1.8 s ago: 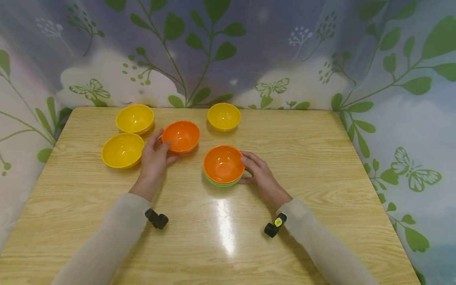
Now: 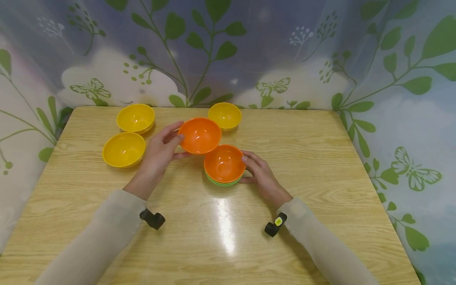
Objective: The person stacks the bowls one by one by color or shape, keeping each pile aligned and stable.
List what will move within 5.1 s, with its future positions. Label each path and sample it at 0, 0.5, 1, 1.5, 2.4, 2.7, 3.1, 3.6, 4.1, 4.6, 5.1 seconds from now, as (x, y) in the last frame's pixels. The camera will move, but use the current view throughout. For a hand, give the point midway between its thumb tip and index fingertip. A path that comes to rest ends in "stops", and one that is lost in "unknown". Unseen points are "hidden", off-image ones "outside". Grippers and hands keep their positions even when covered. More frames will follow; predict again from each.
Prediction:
orange plastic bowl: (199, 136) (202, 136) (207, 140) (211, 144) (218, 152) (221, 157) (222, 159) stops
left hand: (185, 129) (188, 129) (192, 132) (197, 135) (206, 140) (209, 143) (211, 145) (211, 148) (212, 149) (212, 148) (208, 149)

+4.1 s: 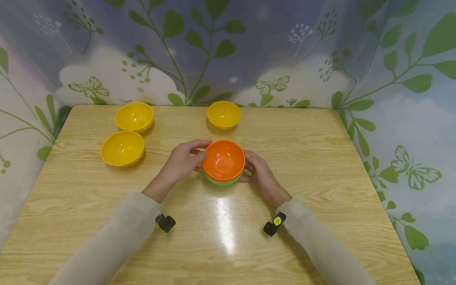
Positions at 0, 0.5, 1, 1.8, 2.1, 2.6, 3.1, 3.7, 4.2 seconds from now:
left hand: (211, 148) (211, 147) (207, 147) (177, 140) (168, 138) (151, 134) (133, 133) (114, 134) (105, 138)
right hand: (240, 153) (240, 151) (240, 151) (240, 151) (240, 151) (240, 149) (237, 144) (227, 140) (227, 140)

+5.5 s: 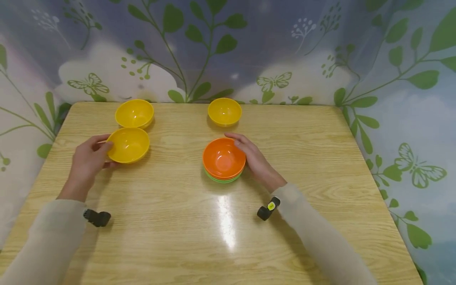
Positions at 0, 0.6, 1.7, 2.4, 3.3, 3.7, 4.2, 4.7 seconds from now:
yellow plastic bowl: (128, 146) (154, 145) (184, 139) (200, 142) (217, 149) (222, 154) stops
left hand: (119, 138) (144, 134) (175, 128) (190, 129) (206, 135) (211, 139) (212, 141) (212, 144)
right hand: (231, 138) (236, 143) (238, 145) stops

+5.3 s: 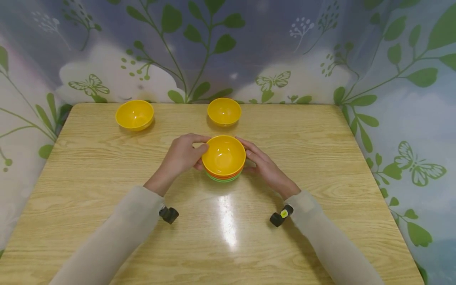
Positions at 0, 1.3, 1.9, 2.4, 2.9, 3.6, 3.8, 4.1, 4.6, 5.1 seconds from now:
yellow plastic bowl: (135, 115) (135, 115) (135, 115) (135, 115) (135, 115) (134, 115) (134, 115) (134, 115) (143, 117) (152, 119)
left hand: (211, 143) (162, 139) (142, 136) (126, 130) (123, 125) (126, 121) (127, 120) (126, 119) (134, 119) (143, 119)

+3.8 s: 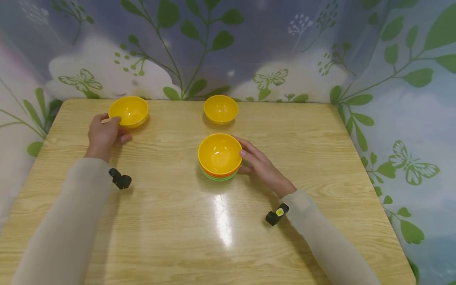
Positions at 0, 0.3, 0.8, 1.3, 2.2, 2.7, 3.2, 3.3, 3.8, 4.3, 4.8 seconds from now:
yellow plastic bowl: (128, 112) (128, 112) (138, 114) (147, 116) (167, 120) (177, 121) (185, 120) (187, 122) (198, 127) (206, 133) (209, 139)
left hand: (120, 117) (120, 116) (128, 116) (137, 117) (156, 116) (167, 114) (174, 113) (175, 114) (186, 118) (194, 123) (199, 127)

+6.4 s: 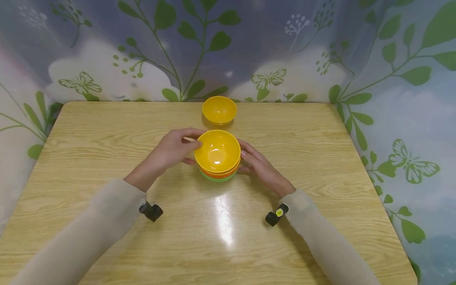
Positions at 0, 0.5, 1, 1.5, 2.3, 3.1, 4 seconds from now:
right hand: (236, 145) (237, 145) (237, 146) (238, 146) (242, 132) (239, 120) (229, 115)

